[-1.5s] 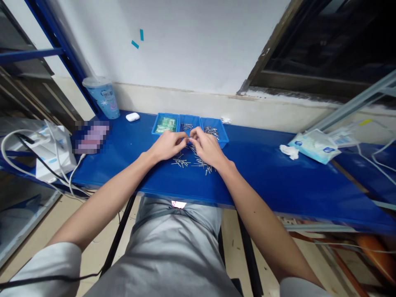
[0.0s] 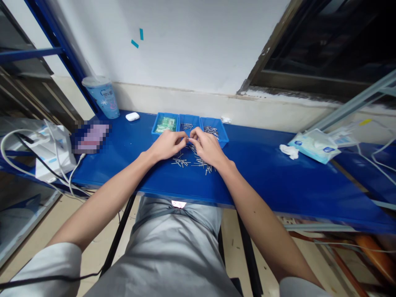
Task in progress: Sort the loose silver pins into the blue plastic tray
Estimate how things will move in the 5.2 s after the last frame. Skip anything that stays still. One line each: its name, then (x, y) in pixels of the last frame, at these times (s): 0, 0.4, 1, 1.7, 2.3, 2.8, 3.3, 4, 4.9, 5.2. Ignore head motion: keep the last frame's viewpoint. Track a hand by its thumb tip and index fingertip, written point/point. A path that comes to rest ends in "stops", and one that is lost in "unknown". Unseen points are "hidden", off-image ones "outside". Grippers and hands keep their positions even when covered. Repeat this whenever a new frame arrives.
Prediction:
silver pin: (188, 138) (188, 138) (187, 138) (187, 138) (188, 137) (217, 120) hidden hidden hidden hidden
left hand: (187, 139)/(184, 146) (187, 140)/(184, 147) (186, 139)/(184, 146) (187, 140)/(184, 147) (187, 140)/(185, 146) (186, 142)/(188, 143) (184, 147)/(186, 146) (188, 142)/(186, 142) (188, 140)/(188, 143) (188, 138)/(188, 141)
right hand: (191, 139)/(189, 139) (190, 139)/(190, 141) (190, 141)/(187, 137) (190, 140)/(188, 138) (191, 138)/(190, 142) (218, 123)/(214, 120) (194, 131)/(194, 133) (190, 139)/(189, 143) (191, 138)/(189, 141) (191, 137)/(189, 138)

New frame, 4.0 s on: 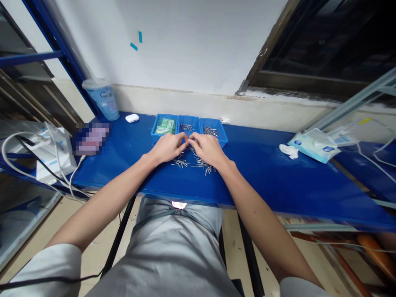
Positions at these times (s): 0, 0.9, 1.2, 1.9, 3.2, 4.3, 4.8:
right hand: (189, 140)/(188, 143) (190, 139)/(189, 142) (191, 138)/(189, 138) (190, 136)/(191, 139) (193, 137)/(190, 135) (191, 138)/(188, 137) (190, 137)/(190, 141)

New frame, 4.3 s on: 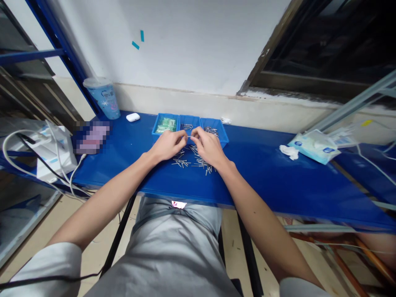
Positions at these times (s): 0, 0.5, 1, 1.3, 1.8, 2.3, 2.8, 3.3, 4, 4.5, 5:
left hand: (186, 138)/(185, 144) (186, 139)/(186, 145) (186, 140)/(186, 146) (186, 139)/(185, 145) (187, 139)/(185, 145) (188, 138)/(187, 144) (186, 148)/(187, 150) (189, 142)/(186, 142) (187, 137)/(189, 140) stops
right hand: (192, 138)/(189, 136) (191, 137)/(191, 141) (192, 137)/(191, 142) (191, 137)/(191, 141) (190, 139)/(189, 138) (193, 136)/(191, 139) (198, 124)/(197, 123) (191, 138)/(188, 138) (194, 137)/(191, 136) stops

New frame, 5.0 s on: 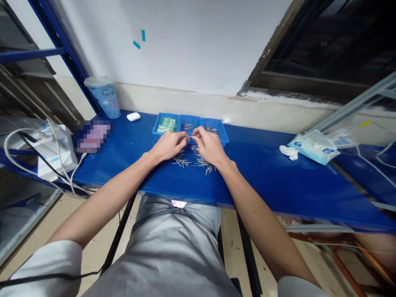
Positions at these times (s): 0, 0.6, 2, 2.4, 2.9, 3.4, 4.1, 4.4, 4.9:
silver pin: (191, 137) (190, 137) (190, 137) (190, 138) (189, 139) (190, 138) (189, 138) (196, 127) hidden
left hand: (187, 139)/(188, 143) (187, 139)/(188, 143) (187, 139)/(187, 144) (187, 139)/(188, 144) (187, 139)/(188, 143) (187, 139)/(188, 143) (188, 139)/(187, 145) (187, 137)/(189, 135) (190, 148)/(190, 147)
right hand: (194, 137)/(191, 136) (194, 138)/(191, 137) (193, 138)/(191, 138) (192, 138)/(191, 140) (191, 140)/(189, 136) (192, 139)/(190, 138) (191, 140)/(190, 142) (202, 129)/(198, 131) (204, 123)/(203, 123)

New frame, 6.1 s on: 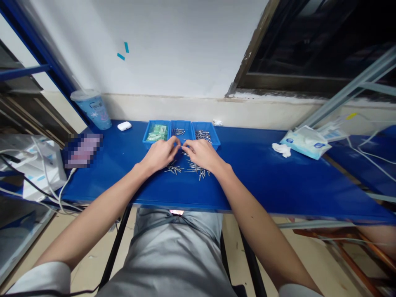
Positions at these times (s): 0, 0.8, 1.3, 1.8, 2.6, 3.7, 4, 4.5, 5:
silver pin: (181, 146) (181, 145) (180, 144) (181, 144) (183, 142) (182, 140) (183, 142) (187, 134) hidden
left hand: (179, 146)/(179, 145) (179, 149)/(180, 147) (178, 147)/(179, 145) (179, 144)/(180, 145) (181, 142)/(178, 145) (179, 141)/(179, 144) (180, 143)/(180, 146) (178, 140)/(178, 144) (182, 153)/(182, 150)
right hand: (184, 146)/(183, 150) (184, 146)/(182, 150) (182, 148)/(181, 146) (182, 147)/(181, 150) (183, 142)/(183, 145) (186, 139)/(183, 141) (187, 140)/(186, 145) (194, 132)/(190, 134) (217, 120)/(219, 115)

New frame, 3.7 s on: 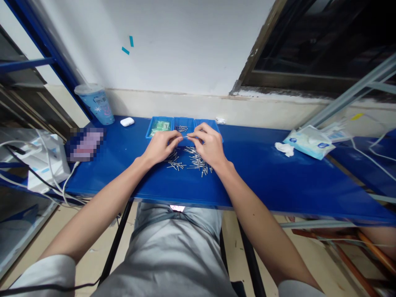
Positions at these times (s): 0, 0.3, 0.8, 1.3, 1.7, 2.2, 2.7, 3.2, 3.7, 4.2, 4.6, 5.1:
silver pin: (185, 137) (186, 139) (191, 131) hidden hidden hidden hidden hidden hidden hidden hidden hidden
left hand: (182, 138)/(183, 142) (183, 141)/(183, 143) (181, 138)/(181, 141) (185, 151)/(185, 148) (185, 150)/(184, 151) (184, 151)/(183, 151) (182, 144)/(182, 144) (185, 142)/(185, 140) (182, 145)/(184, 145) (183, 143)/(183, 144) (185, 142)/(183, 148) (183, 139)/(183, 144)
right hand: (190, 136)/(186, 138) (191, 138)/(189, 142) (198, 129)/(193, 132) (221, 117)/(223, 113) (194, 131)/(193, 133) (189, 138)/(188, 140) (190, 139)/(189, 144) (188, 139)/(190, 145) (187, 141)/(185, 142) (187, 141)/(185, 143) (187, 138)/(189, 146) (191, 135)/(188, 137)

